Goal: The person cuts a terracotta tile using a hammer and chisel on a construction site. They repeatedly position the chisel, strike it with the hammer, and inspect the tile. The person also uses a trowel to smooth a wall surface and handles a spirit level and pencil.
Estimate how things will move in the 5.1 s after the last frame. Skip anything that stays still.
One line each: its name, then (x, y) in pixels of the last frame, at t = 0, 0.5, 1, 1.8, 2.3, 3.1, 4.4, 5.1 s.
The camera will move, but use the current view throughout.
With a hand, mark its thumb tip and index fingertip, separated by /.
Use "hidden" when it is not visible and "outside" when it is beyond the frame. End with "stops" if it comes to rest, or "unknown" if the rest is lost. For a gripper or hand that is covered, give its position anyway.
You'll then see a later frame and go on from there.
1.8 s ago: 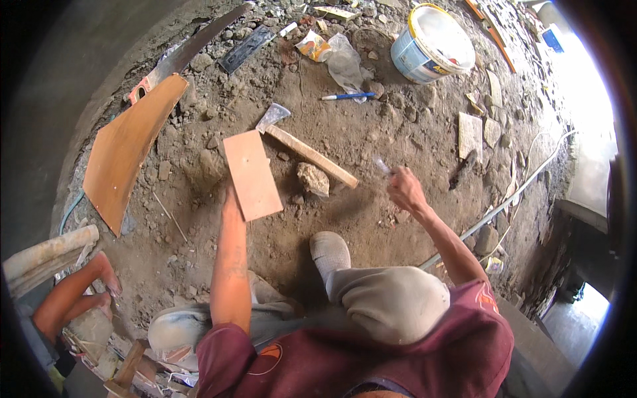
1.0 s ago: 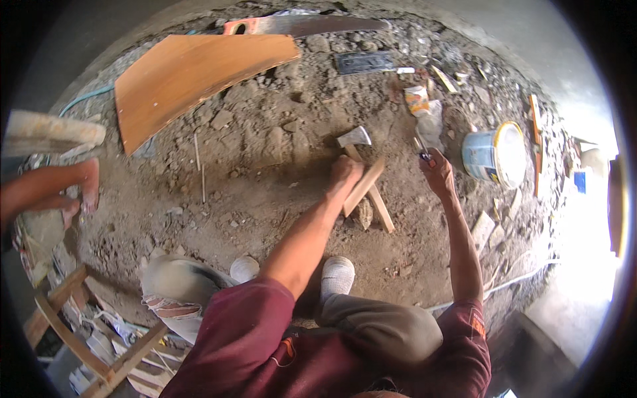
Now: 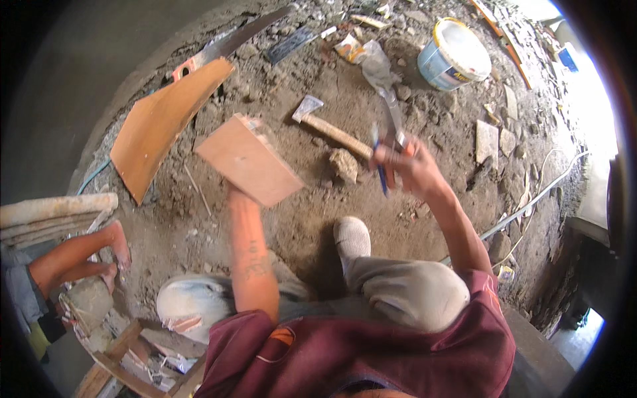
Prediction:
small rectangular plywood piece: (249, 161) (297, 182) (305, 186) (279, 173) (284, 196) (513, 363) (504, 50) (509, 63)
blue marker pen: (379, 162) (359, 120) (341, 130) (305, 131) (315, 200) (522, 370) (516, 60) (514, 65)
orange-handled tin snips: (394, 129) (419, 107) (390, 119) (373, 112) (330, 132) (556, 173) (503, 37) (500, 39)
wooden-handled hatchet: (331, 131) (331, 131) (331, 131) (331, 131) (331, 134) (566, 250) (500, 34) (492, 41)
left hand: (261, 131)/(269, 119) (297, 153)/(300, 137) (294, 156)/(308, 149) (259, 154)/(271, 144) (272, 174)/(284, 172) (526, 236)/(509, 237) (479, 26)/(467, 33) (486, 42)/(469, 50)
right hand: (373, 148)/(373, 145) (371, 115)/(375, 101) (357, 131)/(369, 104) (349, 123)/(359, 121) (331, 147)/(341, 143) (579, 197)/(555, 205) (504, 45)/(507, 45) (497, 45)/(501, 40)

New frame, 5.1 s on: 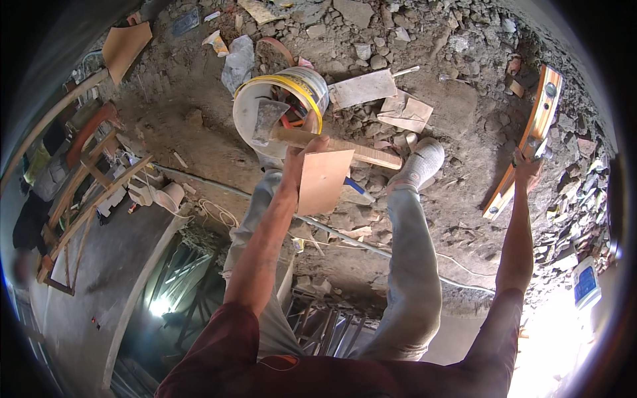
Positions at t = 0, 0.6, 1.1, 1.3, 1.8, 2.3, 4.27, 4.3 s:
small rectangular plywood piece: (323, 181) (353, 146) (327, 166) (325, 172) (319, 190) (288, 261) (193, 319) (193, 319)
blue marker pen: (357, 188) (384, 157) (351, 183) (340, 190) (333, 214) (309, 283) (181, 313) (181, 312)
orange-handled tin snips: (533, 153) (497, 197) (422, 107) (349, 71) (308, 112) (200, 230) hidden hidden
wooden-handled hatchet: (333, 145) (328, 110) (320, 125) (308, 121) (314, 156) (279, 243) (182, 309) (183, 309)
white tool bucket with yellow handle: (281, 109) (281, 109) (281, 109) (281, 109) (271, 120) (237, 178) (196, 309) (197, 309)
orange spirit level: (527, 144) (484, 192) (391, 117) (336, 110) (276, 152) (181, 258) (149, 303) (151, 303)
left hand: (324, 137)/(315, 117) (340, 109)/(343, 114) (327, 126)/(332, 130) (327, 142)/(330, 136) (322, 162)/(337, 148) (269, 233)/(282, 212) (190, 317)/(189, 313) (189, 316)/(188, 312)
right hand: (515, 147)/(538, 155) (475, 214)/(488, 198) (406, 152)/(416, 121) (351, 114)/(357, 107) (309, 158)/(313, 138) (207, 270)/(211, 211) (145, 309)/(153, 299) (145, 309)/(154, 298)

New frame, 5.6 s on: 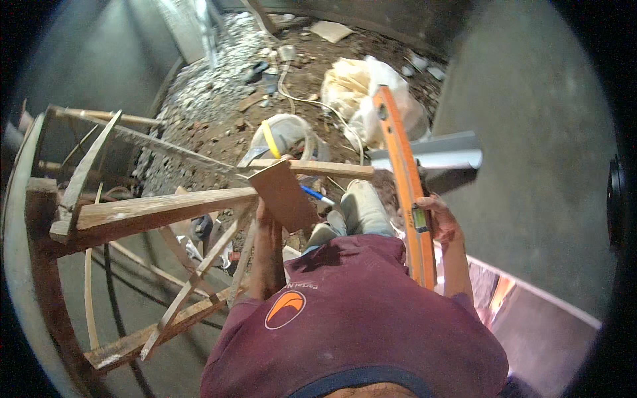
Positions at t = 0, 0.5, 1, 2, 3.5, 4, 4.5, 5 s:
small rectangular plywood piece: (284, 196) (249, 134) (187, 100) (192, 68) (204, 73) (214, 64) (223, 65) (231, 70)
blue marker pen: (316, 194) (278, 127) (208, 95) (213, 75) (207, 86) (216, 80) (232, 78) (242, 68)
orange-handled tin snips: (423, 184) hidden hidden (241, 46) hidden hidden hidden hidden
wooden-handled hatchet: (307, 168) (257, 107) (188, 82) (202, 61) (211, 71) (214, 68) (227, 60) (227, 58)
white tool bucket with yellow handle: (284, 144) (228, 119) (180, 86) (192, 57) (225, 58) stops
orange spirit level: (411, 197) (334, 88) (272, 44) (242, 53) (236, 51) stops
left hand: (268, 187)/(273, 181) (229, 129)/(232, 126) (175, 96)/(178, 95) (192, 62)/(196, 62) (209, 67)/(210, 71) (218, 59)/(218, 64) (225, 60)/(224, 65) (224, 65)/(226, 73)
right hand: (417, 199)/(404, 202) (331, 86)/(331, 93) (274, 42)/(275, 44) (236, 52)/(245, 48) (224, 59)/(227, 61) (224, 56)/(224, 59) (227, 54)/(229, 63) (222, 58)/(226, 61)

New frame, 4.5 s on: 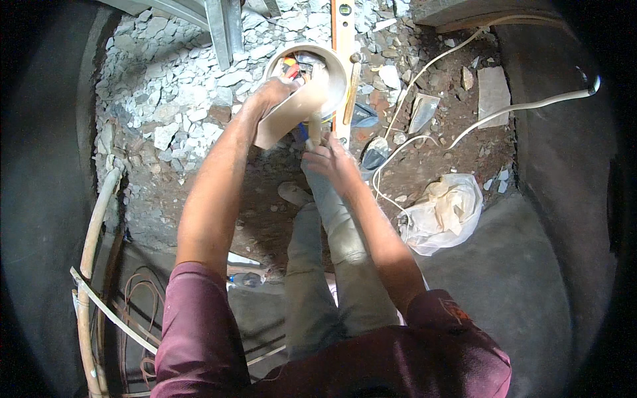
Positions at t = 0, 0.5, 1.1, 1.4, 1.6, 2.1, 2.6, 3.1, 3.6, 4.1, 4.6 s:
small rectangular plywood piece: (291, 113) (301, 104) (291, 107) (306, 103) (239, 198) (241, 386) outside outside hidden hidden hidden
blue marker pen: (303, 132) (309, 56) (309, 56) hidden hidden hidden hidden hidden hidden hidden hidden
wooden-handled hatchet: (316, 121) (315, 110) (288, 151) (288, 151) hidden hidden hidden hidden hidden hidden hidden
left hand: (299, 93)/(289, 97) (277, 74)/(277, 89) (242, 152)/(257, 142) (278, 269)/(284, 263) (264, 291)/(270, 275) (244, 388)/(237, 375) outside outside outside (390, 340)/(390, 332) (409, 301)/(410, 295)
right hand: (330, 133)/(320, 136) (314, 142)/(315, 134) (311, 126)/(310, 128) (314, 127)/(312, 122) (276, 212)/(274, 203) outside/(238, 388) outside (270, 326)/(260, 315) (315, 315)/(309, 304) (367, 293)/(364, 287) (362, 313)/(354, 307)

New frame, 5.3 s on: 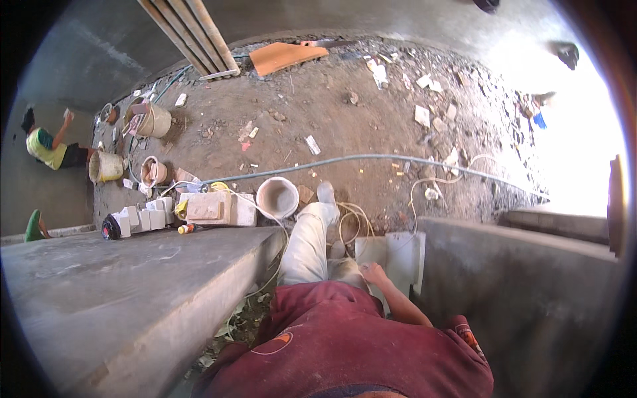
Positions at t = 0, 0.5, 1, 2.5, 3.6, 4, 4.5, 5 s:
large orange-brown plywood offcut: (283, 57) (283, 57) (283, 57) (282, 52) (294, 37) stops
left hand: (274, 283)/(276, 283) (276, 194)/(279, 197) (250, 151)/(250, 155) (285, 46)/(285, 47) (286, 110)/(283, 113) (294, 119)/(299, 120) (247, 116)/(250, 118) (191, 124)/(194, 124)
right hand: (358, 266)/(361, 268) (369, 153)/(369, 151) (351, 71)/(353, 74) (337, 40)/(335, 38) (322, 51)/(322, 51) (282, 42)/(284, 43) (233, 60)/(235, 62) (167, 77)/(171, 78)

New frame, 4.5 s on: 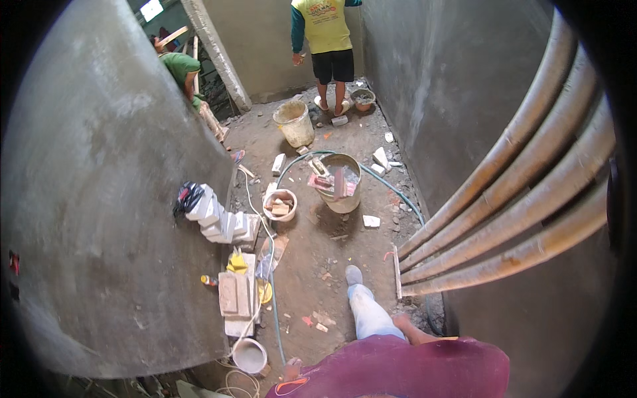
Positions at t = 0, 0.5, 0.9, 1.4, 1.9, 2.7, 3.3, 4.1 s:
wooden-handled plastering float: hidden hidden hidden (279, 200) (279, 200) (278, 206) (264, 178) (281, 203)
left hand: (299, 360)/(300, 360) (286, 302)/(288, 305) (267, 273)/(269, 276) (231, 236)/(233, 237) (259, 229)/(262, 233) (283, 219)/(279, 225) (257, 191)/(265, 196) (269, 215)/(270, 219)
right hand: (389, 320)/(389, 319) (366, 233)/(367, 237) (349, 228)/(351, 231) (310, 199)/(314, 204) (298, 221)/(300, 223) (302, 236)/(306, 238) (278, 189)/(276, 189) (287, 214)/(286, 217)

